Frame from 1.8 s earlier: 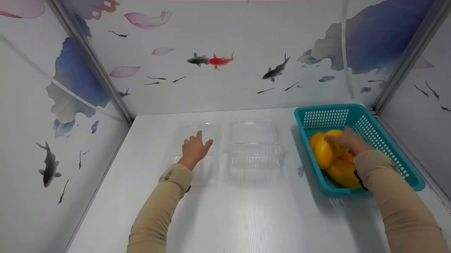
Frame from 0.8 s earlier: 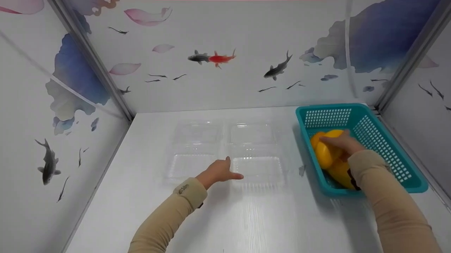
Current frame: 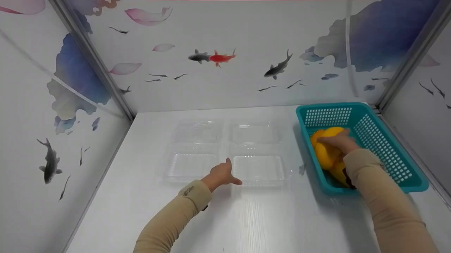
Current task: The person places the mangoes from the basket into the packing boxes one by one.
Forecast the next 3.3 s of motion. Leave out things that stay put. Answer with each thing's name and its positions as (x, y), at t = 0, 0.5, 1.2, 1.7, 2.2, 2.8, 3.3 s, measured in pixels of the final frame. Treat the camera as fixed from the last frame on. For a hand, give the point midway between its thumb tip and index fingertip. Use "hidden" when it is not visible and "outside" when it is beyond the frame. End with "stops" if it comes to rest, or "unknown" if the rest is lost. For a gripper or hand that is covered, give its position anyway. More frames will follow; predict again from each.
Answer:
large yellow mango: (328, 148) (328, 145) (301, 128) (258, 147) (253, 162) (248, 167) (247, 167)
right hand: (336, 134) (334, 133) (304, 117) (260, 138) (250, 155) (246, 161) (245, 161)

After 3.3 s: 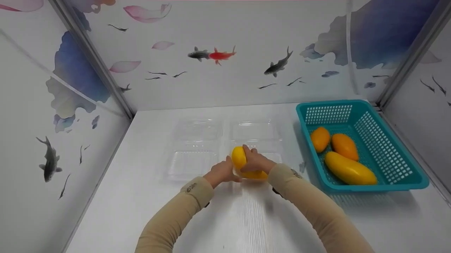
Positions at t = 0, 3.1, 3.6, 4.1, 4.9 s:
small orange mango: (345, 147) (342, 146) (346, 143) (347, 137) (331, 122)
right hand: (245, 159) (346, 143) (350, 140) (346, 130) (329, 117)

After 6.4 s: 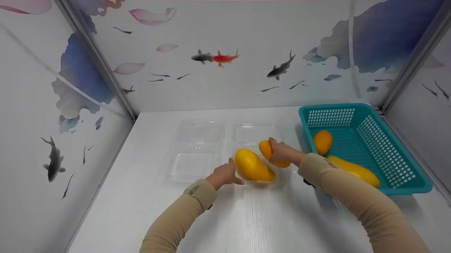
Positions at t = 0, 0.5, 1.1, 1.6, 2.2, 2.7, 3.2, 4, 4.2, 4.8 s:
small orange mango: (273, 154) (275, 166) stops
clear plastic clamshell box: (259, 153) (258, 153) (258, 154) (259, 153) (260, 149) (260, 146) (261, 149) (262, 160) stops
right hand: (273, 150) (271, 149) (283, 131) (291, 132) (294, 128) (293, 119) (296, 120) (298, 153) (298, 163) (297, 177)

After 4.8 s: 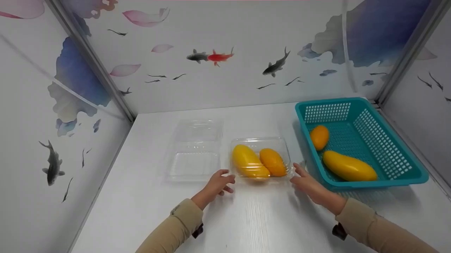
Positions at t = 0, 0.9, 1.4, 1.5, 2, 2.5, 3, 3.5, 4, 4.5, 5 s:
large yellow mango: (249, 162) (249, 162) (249, 162) (249, 162) (249, 162) (249, 162) (250, 162) (251, 158) (251, 145) (252, 132) (251, 128)
small orange mango: (273, 162) (273, 162) (273, 162) (273, 162) (273, 162) (273, 162) (273, 162) (273, 159) (273, 145) (272, 131) (271, 127)
clear plastic clamshell box: (260, 160) (260, 160) (260, 160) (260, 160) (260, 160) (259, 161) (260, 160) (261, 156) (261, 143) (261, 129) (260, 124)
left hand: (234, 173) (234, 171) (235, 171) (235, 171) (235, 171) (234, 171) (252, 177) (255, 173) (257, 159) (258, 145) (257, 140)
right hand: (295, 173) (291, 172) (292, 171) (291, 171) (292, 171) (295, 168) (296, 164) (315, 159) stops

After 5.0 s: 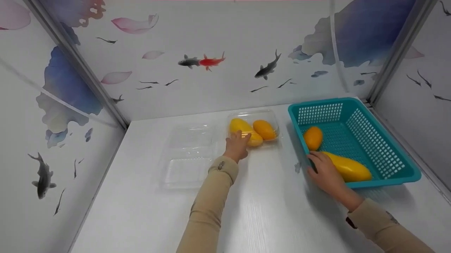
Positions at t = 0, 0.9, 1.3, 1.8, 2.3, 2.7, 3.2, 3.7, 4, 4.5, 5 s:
clear plastic clamshell box: (190, 155) (190, 155) (193, 157) (197, 163) (198, 162) (200, 163) (205, 167) (201, 162) (203, 161) (216, 162) (236, 162)
left hand: (251, 143) (178, 148) (170, 153) (178, 164) (181, 170) (184, 169) (185, 169) (181, 168) (181, 166) (194, 164) (211, 160)

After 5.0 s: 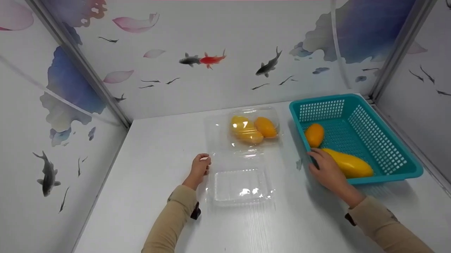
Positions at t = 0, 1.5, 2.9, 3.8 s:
clear plastic clamshell box: (237, 159) (257, 166) (261, 158) (261, 158)
left hand: (213, 157) (231, 178) (237, 168) (236, 168)
right hand: (310, 159) (318, 143) (309, 132) (315, 125)

